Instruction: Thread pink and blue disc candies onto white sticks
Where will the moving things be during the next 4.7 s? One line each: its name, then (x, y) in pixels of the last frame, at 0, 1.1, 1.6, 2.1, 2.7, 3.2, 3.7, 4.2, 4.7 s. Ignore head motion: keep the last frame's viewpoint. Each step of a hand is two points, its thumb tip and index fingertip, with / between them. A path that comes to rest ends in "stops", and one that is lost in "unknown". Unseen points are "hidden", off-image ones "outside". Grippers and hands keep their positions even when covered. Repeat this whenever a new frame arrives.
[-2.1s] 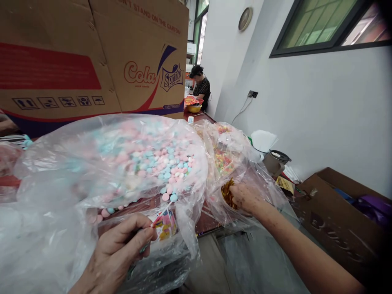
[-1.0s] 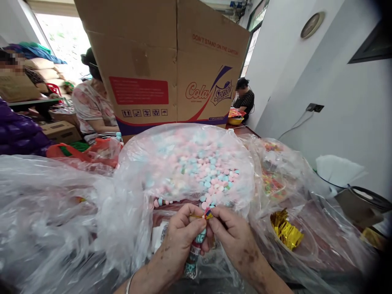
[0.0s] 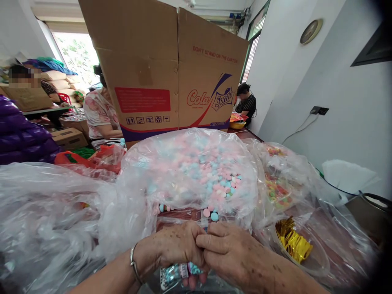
candy skewer in printed wrapper: (183, 271) (192, 216) hidden hidden hidden hidden hidden hidden hidden
large clear plastic sheet: (190, 170) (190, 170) (190, 170) (190, 170) (188, 172) (185, 171) (189, 171) (192, 178) (191, 181)
left hand: (209, 272)/(218, 278) (187, 209)/(200, 218) unknown
right hand: (199, 258)/(205, 266) (193, 229)/(194, 240) (215, 230)/(211, 235) (198, 217)/(194, 190) (222, 137)/(220, 136) (199, 148)/(196, 138) (233, 141)/(230, 142) (231, 147)/(233, 138) (223, 158)/(223, 161)

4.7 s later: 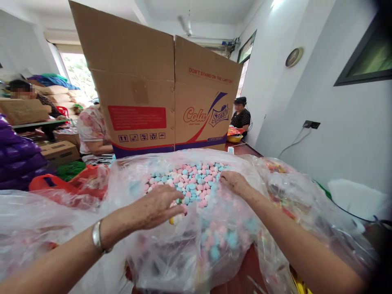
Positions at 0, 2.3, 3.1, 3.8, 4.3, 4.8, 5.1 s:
large clear plastic sheet: (187, 208) (168, 178) (191, 204) (176, 197) (187, 207) (193, 202) (193, 205)
crumpled clear plastic bag of gummies: (43, 229) outside outside stops
left hand: (181, 204)/(182, 202) outside (142, 265)/(158, 260) (168, 163)/(173, 155) (160, 167)/(160, 158) (165, 257)/(177, 239) (160, 259)/(174, 240)

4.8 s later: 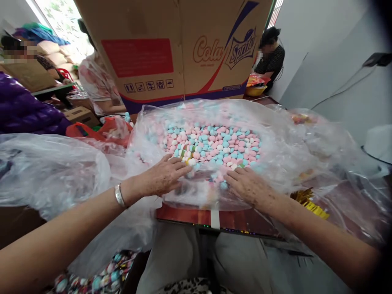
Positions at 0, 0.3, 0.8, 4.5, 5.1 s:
large clear plastic sheet: (205, 151) (205, 152) (208, 156) (210, 143) (209, 151)
left hand: (183, 184)/(192, 173) (179, 185)/(190, 174) (170, 202)/(167, 211) (185, 125)/(185, 113) (192, 147)/(195, 149)
right hand: (233, 184)/(226, 180) (209, 192)/(203, 169) (218, 207)/(222, 214) unknown

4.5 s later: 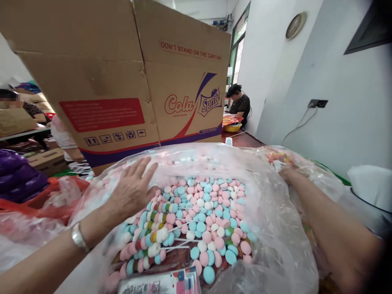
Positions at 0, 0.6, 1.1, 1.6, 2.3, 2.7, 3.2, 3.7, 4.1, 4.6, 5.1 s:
large clear plastic sheet: (190, 196) (183, 215) stops
printed clear candy wrapper: (160, 285) (160, 285) (160, 285) (169, 290) outside outside outside outside outside outside outside
pink and blue candy skewer: hidden hidden hidden hidden hidden hidden (131, 276) (149, 245) (164, 283) outside outside
left hand: (154, 182)/(155, 166) (154, 225)/(160, 223) outside outside/(157, 293) outside outside outside outside outside outside outside

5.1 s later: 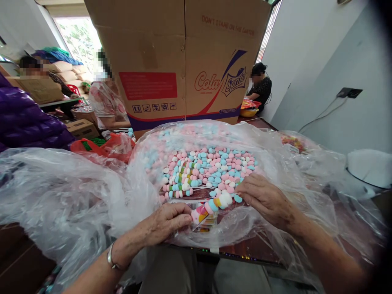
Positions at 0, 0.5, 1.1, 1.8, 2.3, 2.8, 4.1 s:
printed clear candy wrapper: (183, 229) (188, 236) (187, 239) (188, 250) (195, 288) (204, 284) (205, 247)
pink and blue candy skewer: (212, 206) (213, 212) (209, 221) (211, 225) (212, 259) (209, 275) (205, 247)
left hand: (193, 219)/(192, 230) (207, 234)/(206, 227) (206, 240)/(206, 234) (212, 248)/(209, 238) (230, 272)/(223, 237) outside/(221, 280) (211, 221)/(207, 233)
right hand: (241, 194)/(235, 196) (236, 194)/(239, 206) (232, 200)/(236, 210) (235, 203)/(237, 215) (238, 223)/(244, 237) (232, 229)/(236, 241) (211, 226)/(216, 228)

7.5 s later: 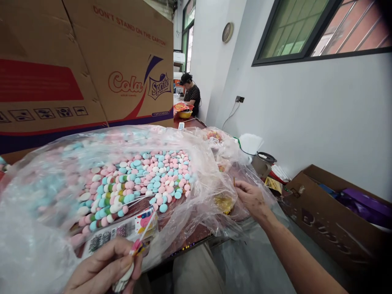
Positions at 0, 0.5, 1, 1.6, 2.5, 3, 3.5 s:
printed clear candy wrapper: hidden (138, 282) (131, 276) outside (109, 234) hidden hidden
pink and blue candy skewer: hidden (139, 278) (133, 269) outside (110, 231) hidden hidden
gold twist tie: (234, 182) (156, 241) (144, 235) (133, 236) (114, 239) hidden hidden
right hand: (231, 187)/(228, 187) (174, 221)/(167, 228) (147, 237)/(148, 252) (141, 268)/(133, 270) (123, 234)/(123, 242) (115, 261)/(118, 270) (143, 248)/(138, 256)

